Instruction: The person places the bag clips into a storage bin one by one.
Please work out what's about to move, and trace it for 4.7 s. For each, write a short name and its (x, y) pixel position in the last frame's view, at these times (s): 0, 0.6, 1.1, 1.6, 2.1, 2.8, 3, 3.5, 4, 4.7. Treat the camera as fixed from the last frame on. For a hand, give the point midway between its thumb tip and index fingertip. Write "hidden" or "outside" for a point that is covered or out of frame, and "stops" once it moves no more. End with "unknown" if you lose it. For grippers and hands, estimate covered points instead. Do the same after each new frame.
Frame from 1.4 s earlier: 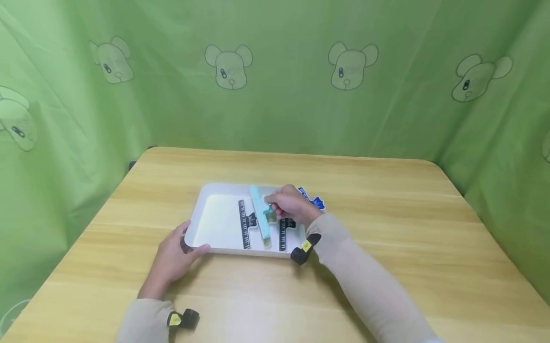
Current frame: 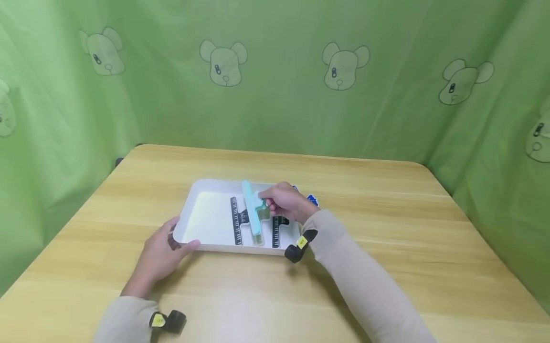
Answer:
mint green bag clip: (253, 208) (243, 206) (238, 206) (234, 207) (229, 209) (226, 210) (225, 211) (222, 215) stops
right hand: (272, 196) (263, 195) (256, 195) (252, 197) (246, 198) (243, 199) (242, 200) (242, 202) (245, 199) (270, 191)

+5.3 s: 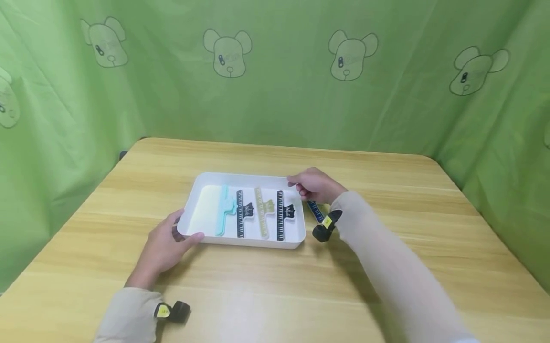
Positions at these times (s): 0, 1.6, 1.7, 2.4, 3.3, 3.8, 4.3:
blue bag clip: (315, 210) (313, 204) (313, 204) (314, 204) (317, 202) stops
right hand: (302, 182) (334, 196) (333, 196) (335, 195) (336, 192) (335, 188) (334, 185)

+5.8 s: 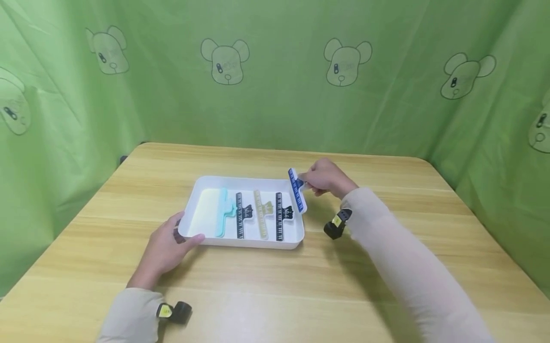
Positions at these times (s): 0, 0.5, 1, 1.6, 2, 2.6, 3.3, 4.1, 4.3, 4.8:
mint green bag clip: (223, 212) (223, 212) (223, 212) (223, 212) (223, 212) (223, 212) (223, 212) (223, 212) (223, 212) (209, 210)
blue bag clip: (297, 190) (290, 190) (283, 192) (276, 193) (267, 194) (261, 196) (251, 205) (231, 210) (230, 210) (222, 210)
right hand: (316, 182) (310, 182) (304, 182) (294, 184) (287, 185) (281, 185) (274, 186) (260, 200) (256, 202) (249, 203)

